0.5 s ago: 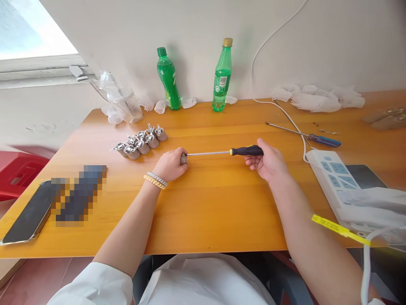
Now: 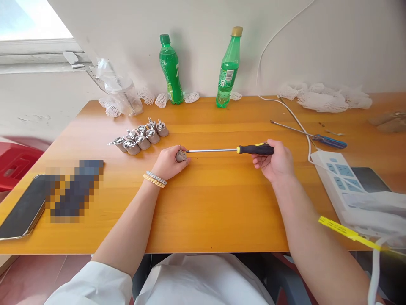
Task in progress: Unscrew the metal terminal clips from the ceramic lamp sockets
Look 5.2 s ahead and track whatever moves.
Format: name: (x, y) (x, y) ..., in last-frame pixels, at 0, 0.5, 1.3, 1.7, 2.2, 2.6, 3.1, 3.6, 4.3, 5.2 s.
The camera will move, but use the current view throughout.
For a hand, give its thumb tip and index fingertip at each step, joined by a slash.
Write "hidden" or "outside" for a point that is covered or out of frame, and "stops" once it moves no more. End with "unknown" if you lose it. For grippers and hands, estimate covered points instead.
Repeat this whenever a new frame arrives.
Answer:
black and yellow screwdriver: (233, 150) (232, 151) (231, 151) (227, 154) (226, 154) (225, 153) (225, 156) (224, 156) (227, 152) (229, 152)
left hand: (189, 159)/(186, 152) (187, 162)/(188, 152) (181, 161)/(185, 148) (175, 159)/(182, 152) (174, 160)/(182, 149) (173, 159)/(181, 150) (172, 158)/(180, 149) (172, 159)/(179, 149) (178, 160)/(182, 153) (178, 162)/(182, 156)
right hand: (267, 141)/(264, 145) (266, 141)/(264, 145) (270, 144)/(268, 140) (266, 143)/(260, 153) (269, 142)/(259, 154) (265, 142)/(259, 156) (265, 142)/(256, 158) (263, 144)/(257, 157) (263, 147)/(261, 145) (267, 147)/(260, 144)

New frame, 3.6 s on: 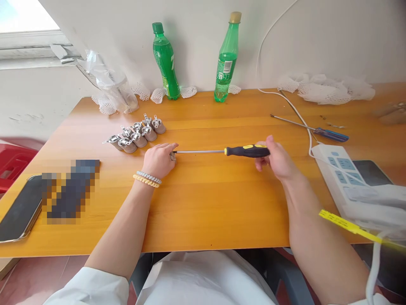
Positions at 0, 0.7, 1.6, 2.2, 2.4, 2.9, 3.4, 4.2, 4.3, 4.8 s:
black and yellow screwdriver: (223, 152) (226, 148) (228, 148) (229, 150) (229, 149) (228, 150) (228, 150) (229, 148) (233, 146) (234, 147)
ceramic lamp socket with metal clips: (173, 156) (176, 158) (176, 158) (177, 158) (177, 158) (175, 158) (175, 159) (177, 159) stops
left hand: (170, 157)/(177, 146) (176, 157)/(180, 151) (176, 159)/(180, 153) (175, 161)/(179, 154) (175, 161)/(179, 155) (173, 161)/(178, 154) (173, 161)/(178, 154) (177, 161)/(181, 155) (181, 162)/(183, 155) (185, 163)/(185, 158)
right hand: (263, 138)/(257, 153) (263, 142)/(261, 139) (267, 142)/(260, 139) (274, 139)/(260, 141) (269, 142)/(264, 139) (269, 142)/(260, 142) (267, 144)/(260, 140) (269, 134)/(264, 146) (265, 135)/(267, 137) (266, 136)/(269, 136)

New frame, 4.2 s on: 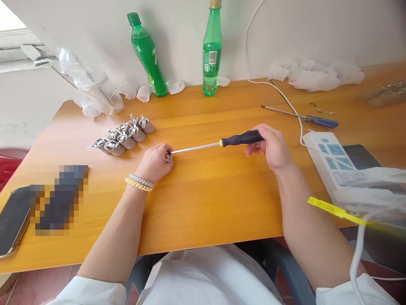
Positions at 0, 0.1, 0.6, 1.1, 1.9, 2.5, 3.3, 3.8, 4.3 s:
ceramic lamp socket with metal clips: (168, 158) (171, 157) (171, 158) (169, 163) (166, 161) (166, 159) (164, 162) stops
left hand: (168, 160)/(172, 153) (172, 161)/(174, 153) (176, 162)/(176, 157) (168, 152)/(182, 154) (169, 149)/(179, 148) (167, 152)/(175, 150) (166, 149)/(177, 158) (168, 147)/(174, 161) (170, 150)/(175, 164)
right hand: (257, 125)/(254, 138) (254, 126)/(256, 129) (255, 128)/(258, 128) (257, 128)/(259, 129) (259, 130)/(261, 129) (261, 129)/(263, 128) (259, 128)/(262, 129) (262, 131)/(260, 128) (258, 131)/(255, 130)

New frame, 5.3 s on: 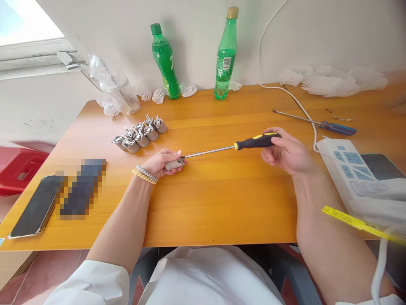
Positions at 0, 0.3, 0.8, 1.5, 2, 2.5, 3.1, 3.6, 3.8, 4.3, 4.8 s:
right hand: (272, 136)/(265, 136) (271, 130)/(269, 150) (275, 128)/(264, 146) (277, 128)/(267, 146) (272, 131)/(266, 148) (271, 131)/(269, 150) (272, 132)/(266, 148) (267, 133)/(267, 151) (271, 135)/(263, 140) (271, 133)/(264, 146) (273, 129)/(264, 148)

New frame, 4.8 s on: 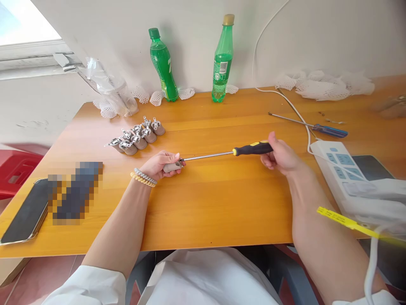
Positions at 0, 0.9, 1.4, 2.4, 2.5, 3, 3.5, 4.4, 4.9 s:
black and yellow screwdriver: (230, 152) (228, 150) (231, 150) (250, 127) (248, 128) (244, 131) (243, 130) (240, 131) (244, 130)
ceramic lamp socket with metal clips: (173, 166) (171, 165) (171, 163) (174, 152) (174, 149) (167, 142) (164, 135) stops
left hand: (182, 155)/(184, 167) (179, 152)/(181, 166) (178, 147)/(182, 161) (182, 150)/(182, 144) (183, 149)/(180, 142) (172, 146)/(168, 137) (165, 139)/(162, 131) (155, 158)/(145, 165) (148, 162)/(140, 160)
right hand: (268, 132)/(259, 150) (264, 138)/(261, 144) (265, 134)/(262, 146) (282, 130)/(283, 133) (280, 131)/(281, 134) (275, 133)/(275, 134) (273, 132)/(273, 135) (267, 133)/(271, 136) (270, 134)/(275, 134)

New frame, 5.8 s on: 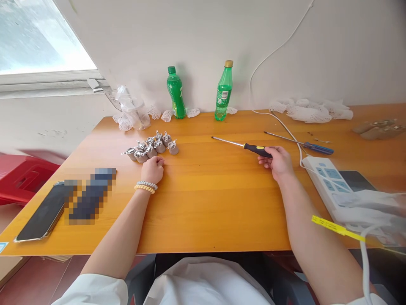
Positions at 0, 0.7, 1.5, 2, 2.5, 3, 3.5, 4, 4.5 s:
black and yellow screwdriver: (242, 146) (248, 143) (240, 154) (238, 154) (241, 157) (239, 157) (240, 160) (240, 158) (236, 158)
ceramic lamp socket with metal clips: (173, 148) (175, 148) (190, 155) (189, 157) (188, 160) (191, 165) stops
left hand: (161, 162)/(164, 162) (184, 151)/(171, 149) (190, 157)/(189, 147) (191, 159)/(191, 151) (189, 162)/(192, 154) (195, 168)/(197, 159) (196, 170)/(195, 160) (196, 169)/(197, 163) (193, 167)/(192, 161)
right hand: (264, 148)/(268, 149) (279, 145)/(271, 148) (277, 144)/(270, 152) (273, 145)/(265, 152) (276, 149)/(269, 149) (268, 147)/(266, 147) (274, 145)/(267, 150) (274, 149)/(267, 146) (267, 146)/(265, 150)

